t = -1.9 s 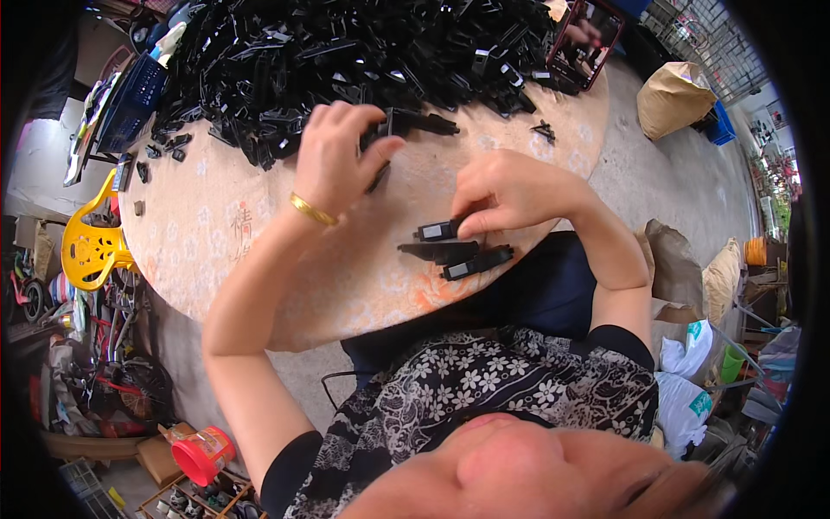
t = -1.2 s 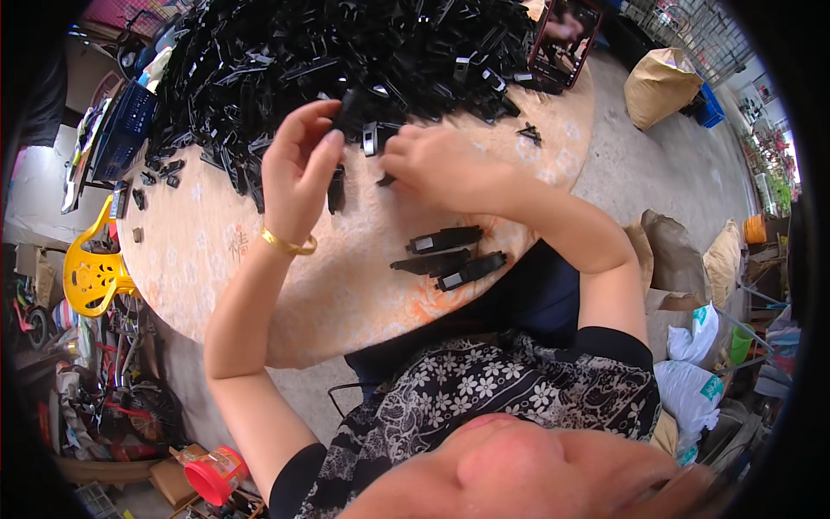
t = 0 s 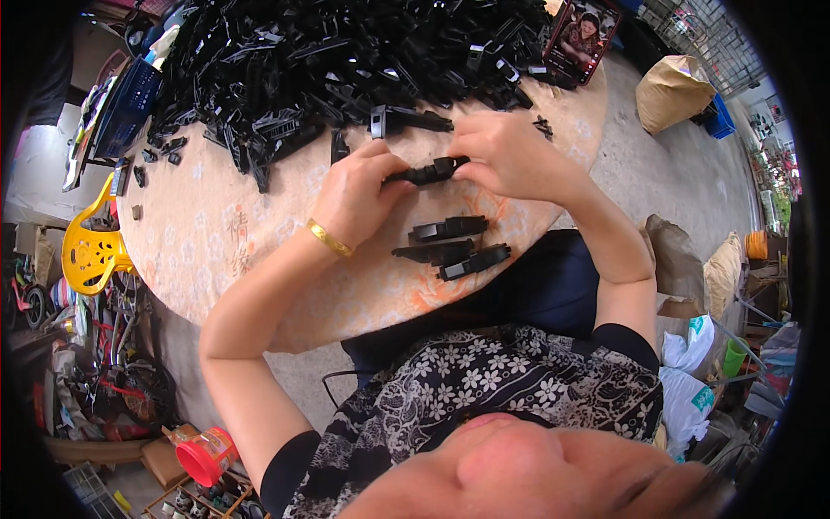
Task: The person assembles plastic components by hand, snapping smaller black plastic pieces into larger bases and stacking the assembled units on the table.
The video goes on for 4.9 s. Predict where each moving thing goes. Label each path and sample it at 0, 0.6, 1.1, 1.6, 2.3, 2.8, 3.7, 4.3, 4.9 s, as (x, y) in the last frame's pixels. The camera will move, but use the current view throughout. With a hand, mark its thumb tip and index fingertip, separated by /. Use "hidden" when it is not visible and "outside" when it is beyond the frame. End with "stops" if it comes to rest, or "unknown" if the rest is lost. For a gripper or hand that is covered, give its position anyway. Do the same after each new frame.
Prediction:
long black plastic base: (420, 174) (443, 217) stops
long black plastic base: (338, 147) (340, 176) (398, 160) (420, 171) (386, 180) (410, 178) (416, 189) (426, 231) (426, 231)
small black plastic cap: hidden hidden hidden (404, 116) (436, 133) (443, 159) hidden hidden hidden
small black plastic cap: hidden hidden hidden hidden (414, 147) (414, 147) (414, 147) (425, 146) (450, 146)
left hand: (405, 187)/(403, 173) (334, 168)/(342, 153) (369, 173)/(379, 153) (396, 198)/(397, 185) (380, 172)/(383, 150) (387, 190)/(387, 173) (395, 198)/(390, 180) (355, 132)/(371, 102) (369, 155)/(381, 132)
right hand: (460, 173)/(458, 158) (391, 152)/(373, 123) (391, 145)/(396, 127) (423, 123)/(427, 109) (444, 132)/(426, 121) (446, 174)/(438, 153) (436, 197)/(428, 179) (436, 155)/(426, 138) (459, 158)/(452, 133)

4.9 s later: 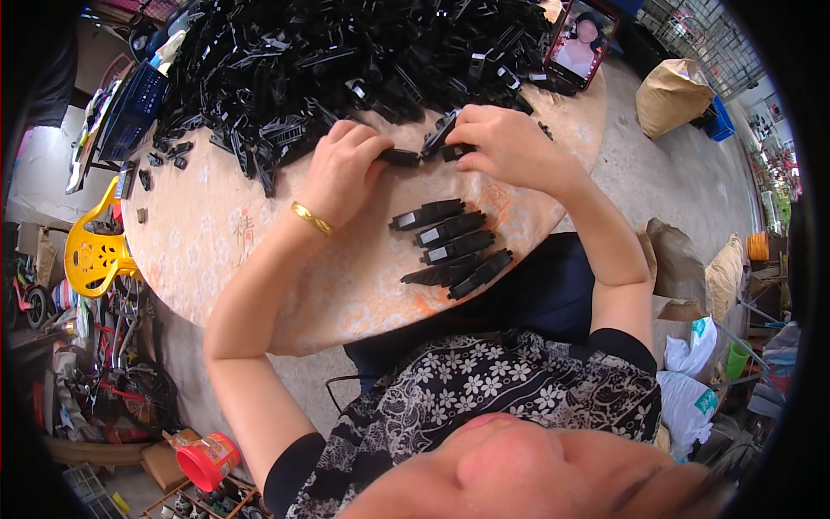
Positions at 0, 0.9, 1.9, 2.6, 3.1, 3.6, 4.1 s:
small black plastic cap: (455, 152) (430, 187) hidden hidden hidden hidden hidden
long black plastic base: (397, 157) (412, 195) (425, 221) stops
long black plastic base: (438, 134) (438, 134) (404, 160) (402, 177) (406, 177) (421, 206) (421, 206)
small black plastic cap: hidden hidden (485, 109) (433, 164) hidden hidden hidden
long black plastic base: hidden hidden hidden hidden hidden (359, 128) (405, 170)
left hand: (375, 161)/(387, 138) (405, 208)/(397, 193) (392, 189)/(404, 182) (392, 189)/(387, 173) (398, 195)/(391, 180) (349, 135)/(358, 107) (401, 175)/(408, 151)
right hand: (463, 164)/(456, 139) (436, 196)/(428, 182) (484, 120)/(489, 107) (438, 175)/(426, 158) (429, 180)/(421, 165) (474, 88)/(471, 69) (475, 93)/(471, 85)

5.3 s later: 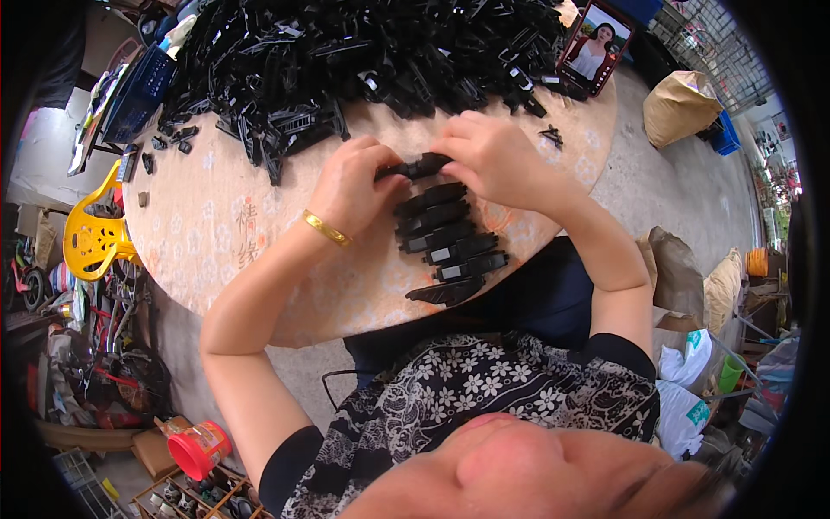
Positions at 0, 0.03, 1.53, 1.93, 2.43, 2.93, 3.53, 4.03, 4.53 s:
long black plastic base: (405, 170) (405, 169) (430, 194) stops
long black plastic base: hidden hidden (397, 155) (418, 161) (405, 160) (413, 161) (419, 163) (425, 179) (425, 179)
small black plastic cap: hidden hidden (454, 150) (449, 148) (436, 153) (444, 151) hidden hidden hidden
left hand: (396, 179)/(392, 162) (396, 178)/(392, 162) (385, 163)/(380, 146) (403, 171)/(406, 153) (397, 171)/(392, 156) (397, 173)/(391, 159) (405, 177)/(400, 163) (376, 154)/(366, 134) (325, 142)/(325, 121)
right hand: (447, 171)/(438, 153) (452, 169)/(443, 151) (460, 157)/(452, 141) (457, 159)/(451, 141) (440, 162)/(437, 144) (455, 162)/(448, 144) (446, 169)/(441, 149) (512, 97)/(520, 83) (506, 120)/(500, 107)

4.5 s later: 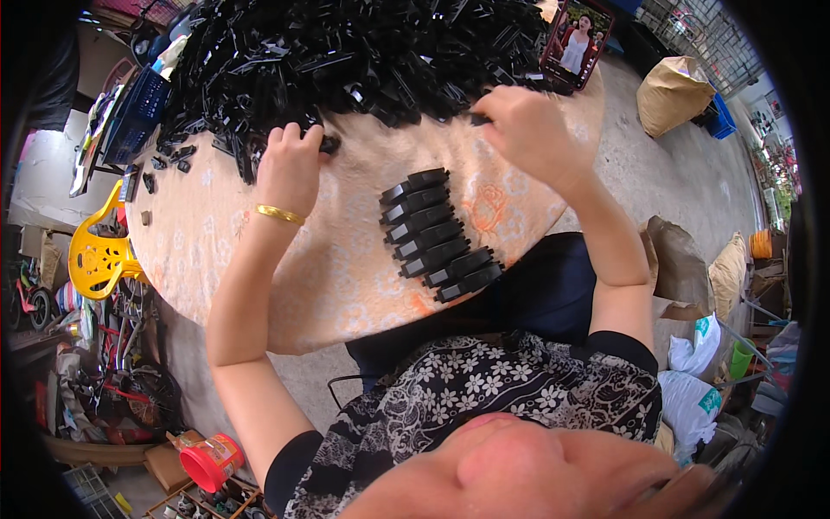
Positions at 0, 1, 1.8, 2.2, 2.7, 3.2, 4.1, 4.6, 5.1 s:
long black plastic base: (420, 223) (420, 223) (420, 223) (455, 288) (451, 276) stops
long black plastic base: (416, 205) (416, 205) (416, 205) (448, 273) (443, 257) stops
long black plastic base: (415, 186) (415, 186) (407, 204) (441, 255) (441, 237) stops
long black plastic base: (324, 143) (400, 168) (375, 167) (384, 172) (392, 183) (405, 188) (421, 213) stops
small black plastic cap: (480, 118) (443, 151) (429, 197) (427, 224) (425, 172) hidden hidden hidden hidden
long black plastic base: hidden (349, 135) (349, 135) (349, 135) (349, 135) (349, 135) (399, 156) (416, 165) (380, 169)
small black plastic cap: hidden (488, 101) (488, 101) (488, 101) (488, 101) (488, 101) (492, 104) (464, 133) (446, 136)
left hand: (318, 155)/(317, 135) (385, 178)/(389, 161) (374, 175)/(381, 157) (369, 176)/(379, 159) (387, 193)/(379, 178) (398, 200)/(392, 183) (378, 167)/(379, 155) (397, 183)/(404, 153) (375, 170)/(379, 148)
right hand: (493, 121)/(486, 108) (449, 160)/(441, 141) (420, 219)/(409, 197) (441, 236)/(427, 219) (438, 182)/(430, 162) (425, 194)/(416, 175) (482, 112)/(485, 96) (451, 144)/(451, 128) (457, 150)/(455, 129)

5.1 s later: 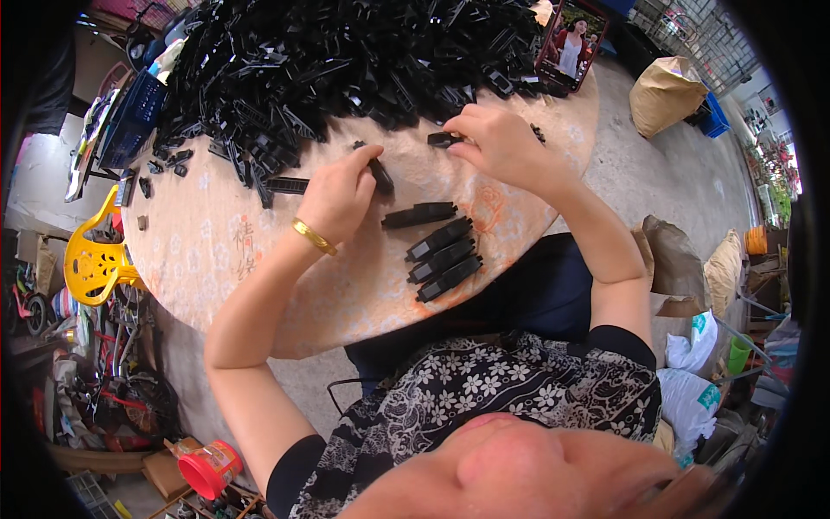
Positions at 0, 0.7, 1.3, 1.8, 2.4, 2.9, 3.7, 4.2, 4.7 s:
long black plastic base: (377, 173) (411, 188) (408, 188) (407, 188) (395, 187) (403, 190) (412, 207) stops
small black plastic cap: (442, 139) (430, 167) (433, 157) (420, 160) (424, 177) hidden hidden hidden hidden
long black plastic base: (288, 186) (288, 186) (288, 186) (288, 186) (288, 186) (288, 186) (361, 182) (364, 171) (392, 176)
small black plastic cap: hidden hidden hidden hidden hidden hidden (418, 137) (432, 156) (425, 165)
left hand: (372, 174)/(376, 152) (402, 198)/(406, 180) (406, 198)/(408, 178) (406, 197)/(405, 177) (389, 198)/(384, 180) (399, 204)/(391, 189) (357, 189)/(361, 174) (356, 175)/(351, 154) (383, 187)/(381, 173)
right hand: (452, 153)/(451, 132) (442, 180)/(426, 161) (418, 173)/(397, 146) (415, 175)/(402, 147) (437, 185)/(426, 167) (429, 195)/(421, 177) (435, 144)/(431, 132) (440, 155)/(436, 141) (435, 172)/(429, 154)

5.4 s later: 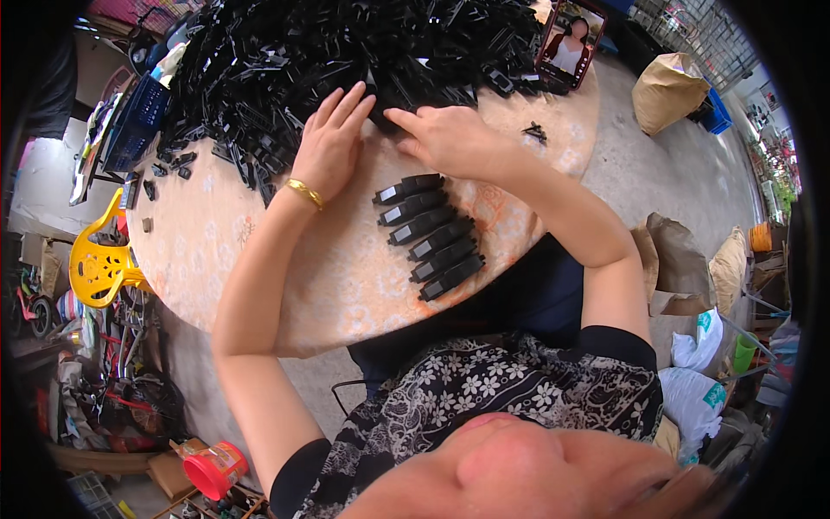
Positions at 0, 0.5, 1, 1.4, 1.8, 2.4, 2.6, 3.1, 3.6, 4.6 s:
long black plastic base: (451, 276) (451, 276) (451, 276) (451, 276) (451, 276) (451, 276) (457, 295) hidden hidden hidden
long black plastic base: (444, 258) (444, 258) (444, 258) (444, 258) (444, 258) (444, 258) (451, 277) (451, 286) stops
long black plastic base: (441, 239) (441, 239) (441, 239) (441, 239) (441, 239) (441, 239) (449, 259) (447, 268) stops
long black plastic base: (421, 226) (421, 226) (421, 226) (421, 226) (421, 226) (421, 226) (432, 245) (436, 250) stops
long black plastic base: (414, 208) (414, 208) (414, 208) (414, 208) (414, 208) (414, 208) (425, 230) (434, 230) stops
long black plastic base: (409, 188) (409, 188) (409, 188) (409, 188) (409, 188) (409, 188) (420, 213) (430, 214) stops
long black plastic base: (384, 121) (389, 131) (396, 167) (390, 152) (410, 168) (377, 168) (373, 158) (399, 171) (407, 175) hidden
small black plastic cap: hidden hidden (432, 137) (441, 148) (435, 151) (415, 178) (431, 194) (431, 162) hidden hidden
left hand: (354, 132)/(371, 98) (365, 139)/(376, 121) (375, 174)/(384, 155) (374, 152)/(376, 139) (385, 175)/(394, 158) (373, 159)/(378, 138) (359, 162)/(368, 141) (393, 181)/(389, 166) (398, 188)/(395, 167) (307, 146)/(312, 132)
right hand: (403, 145)/(394, 116) (411, 137)/(408, 116) (430, 148)/(430, 131) (432, 163)/(439, 140) (450, 160)/(437, 144) (421, 189)/(412, 168) (438, 207)/(425, 188) (440, 172)/(431, 152) (427, 184)/(422, 165) (389, 144)/(371, 136)

